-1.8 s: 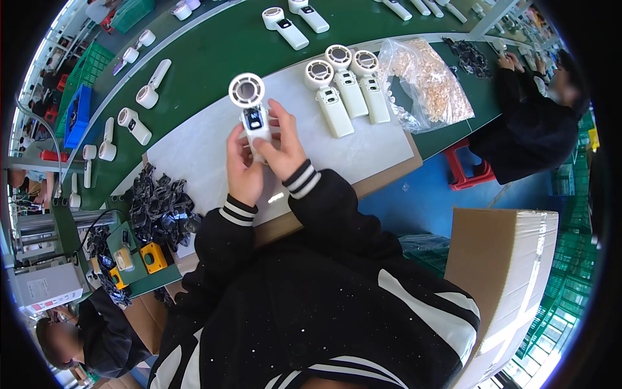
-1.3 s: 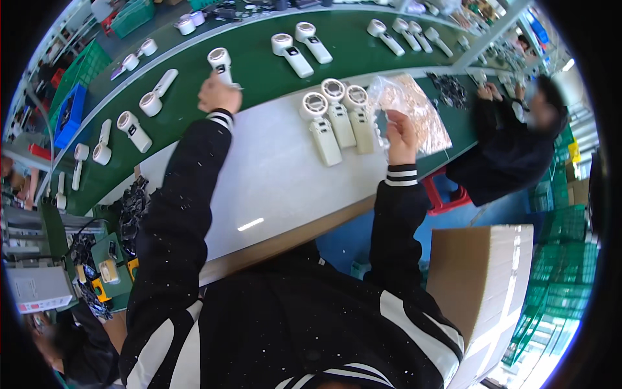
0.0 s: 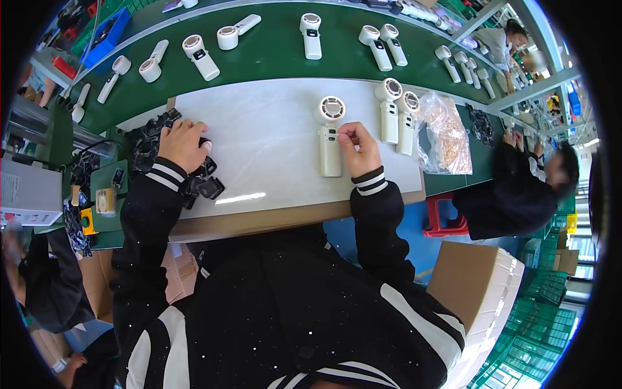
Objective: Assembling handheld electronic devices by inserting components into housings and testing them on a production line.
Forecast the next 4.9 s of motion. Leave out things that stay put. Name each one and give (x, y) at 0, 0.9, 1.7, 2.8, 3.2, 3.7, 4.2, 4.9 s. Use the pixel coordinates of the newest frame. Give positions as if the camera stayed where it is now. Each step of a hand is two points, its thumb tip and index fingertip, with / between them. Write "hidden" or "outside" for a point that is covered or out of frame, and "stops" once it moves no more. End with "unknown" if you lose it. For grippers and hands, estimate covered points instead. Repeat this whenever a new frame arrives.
white handheld fan: (330, 136) (330, 136) (332, 137) (332, 137) (327, 130) (335, 128) (336, 101) (366, 34)
white handheld fan: (237, 32) (237, 32) (237, 32) (237, 32) (237, 32) (237, 32) (237, 32) (320, 23)
small black display cover: hidden (312, 124) (353, 128) (332, 132) (333, 130) (335, 113) (336, 97) (366, 32)
left hand: (204, 144)/(202, 133) (302, 126)/(304, 124) (328, 148)/(334, 139) (319, 140)/(317, 130) (322, 144)/(322, 122) (327, 142)/(331, 125) (326, 104)/(322, 87) (316, 100)/(316, 92)
right hand: (342, 139)/(341, 135) (338, 138)/(339, 129) (361, 134)/(360, 137) (341, 140)/(342, 133) (335, 140)/(338, 121) (340, 135)/(338, 122) (341, 115)/(335, 112) (316, 41)/(314, 21)

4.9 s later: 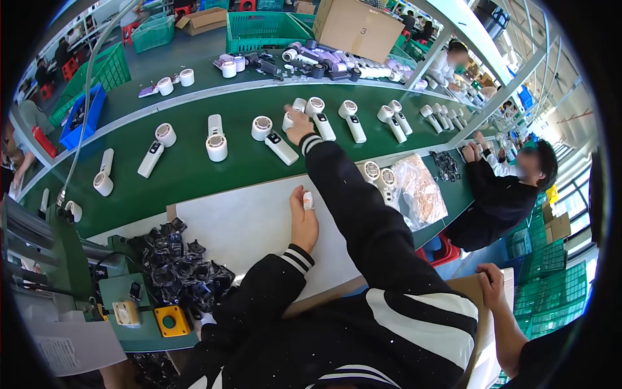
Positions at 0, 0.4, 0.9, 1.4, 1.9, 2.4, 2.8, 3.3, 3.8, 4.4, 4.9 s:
white handheld fan: (294, 115) (291, 124) (318, 207) (295, 239) (295, 239) (295, 239) (295, 239) (295, 239) (292, 238) stops
small black display cover: hidden hidden hidden hidden hidden hidden (236, 232) (277, 230) (275, 226) (288, 231) (288, 231)
left hand: (306, 198)/(302, 187) (312, 204)/(295, 186) (319, 219)/(305, 199) (247, 252)/(238, 228) (193, 249)/(193, 243) (186, 244)/(189, 234) (227, 246)/(225, 227) (271, 244)/(270, 233) (269, 237)/(270, 229) (281, 243)/(279, 240) (274, 237)/(273, 229)
right hand: (289, 130)/(285, 109) (285, 129)/(289, 117) (402, 176)/(400, 170) (392, 194)/(392, 193) (390, 193)/(390, 193) (395, 191)/(392, 191) (410, 189)/(410, 185) (307, 236)/(304, 232) (293, 236)/(294, 232) (296, 233)/(299, 237) (298, 235)/(298, 236)

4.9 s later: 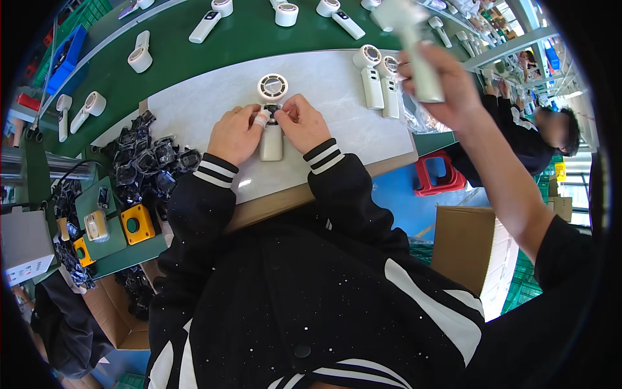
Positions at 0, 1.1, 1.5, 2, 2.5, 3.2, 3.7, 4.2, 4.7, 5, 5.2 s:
white handheld fan: (272, 117) (268, 106) (262, 111) (268, 101) (252, 71) (247, 69) (256, 35) (260, 28) (277, 19) stops
white handheld fan: (140, 53) (140, 53) (140, 53) (140, 53) (140, 53) (140, 53) (140, 53) (140, 53) (140, 53) outside (194, 10)
small black display cover: (272, 112) (262, 131) (253, 120) (251, 100) (211, 60) (200, 58) (219, 24) (221, 13) (279, 8) (325, 12) (325, 12)
left hand: (254, 118)/(255, 110) (257, 126)/(257, 98) (245, 117)/(244, 94) (246, 128)/(242, 107) (236, 126)/(233, 111) (242, 128)/(240, 112) (243, 125)/(245, 110) (243, 127)/(249, 113) (237, 129)/(245, 116) (246, 128)/(250, 113) (256, 132)/(238, 111)
right hand: (283, 117)/(284, 118) (267, 114)/(268, 91) (261, 126)/(259, 100) (268, 114)/(265, 88) (252, 82)/(249, 61) (243, 76)/(239, 55) (248, 34)/(256, 32) (254, 27)/(257, 19) (240, 28)/(234, 7) (231, 41)/(218, 29) (206, 50)/(208, 31)

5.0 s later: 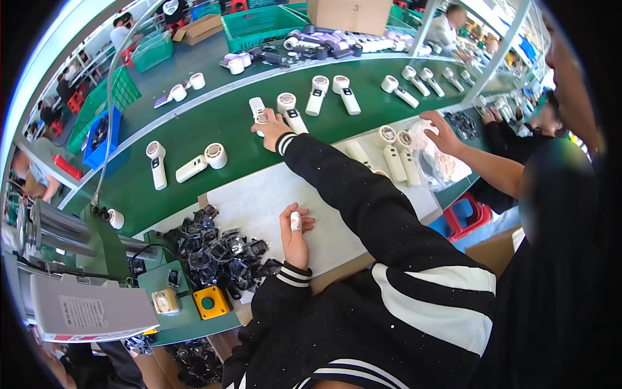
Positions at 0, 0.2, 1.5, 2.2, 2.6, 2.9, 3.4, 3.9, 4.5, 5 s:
white handheld fan: (259, 116) (266, 149) (352, 207) stops
white handheld fan: (202, 162) (202, 162) (220, 156) (281, 207) (310, 208) (305, 215) (301, 210) (299, 210) (297, 210) (307, 202)
small black display cover: hidden hidden hidden hidden hidden hidden hidden (281, 209) (295, 204) (309, 202)
left hand: (297, 219)/(297, 206) (306, 222)/(287, 205) (220, 164)/(226, 137) (278, 199)/(258, 180) (305, 203)/(284, 184) (239, 240)/(228, 226) (228, 252)/(223, 240) (278, 221)/(281, 204) (286, 216)/(284, 201) (306, 221)/(300, 198)
right hand: (263, 140)/(249, 129) (250, 154)/(248, 137) (409, 164)/(410, 164) (431, 163)/(425, 160) (372, 197)/(370, 190) (318, 213)/(316, 211) (304, 217)/(303, 211) (307, 210)/(311, 197) (308, 211)/(308, 203) (316, 212)/(310, 191)

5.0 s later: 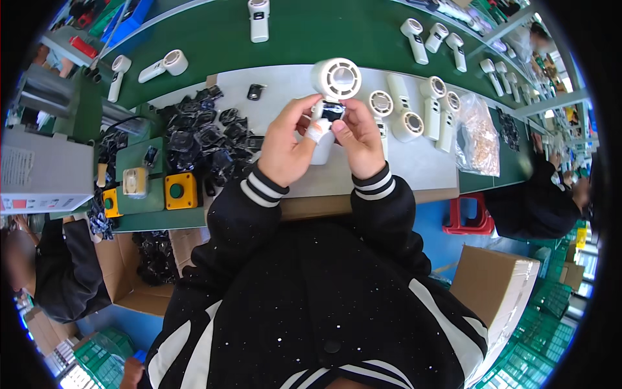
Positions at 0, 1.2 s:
white handheld fan: (329, 110) (332, 96)
small black display cover: (331, 111) (332, 96)
left hand: (320, 130)/(324, 102) (300, 139)/(299, 116)
right hand: (336, 125)/(337, 100) (332, 107)/(334, 84)

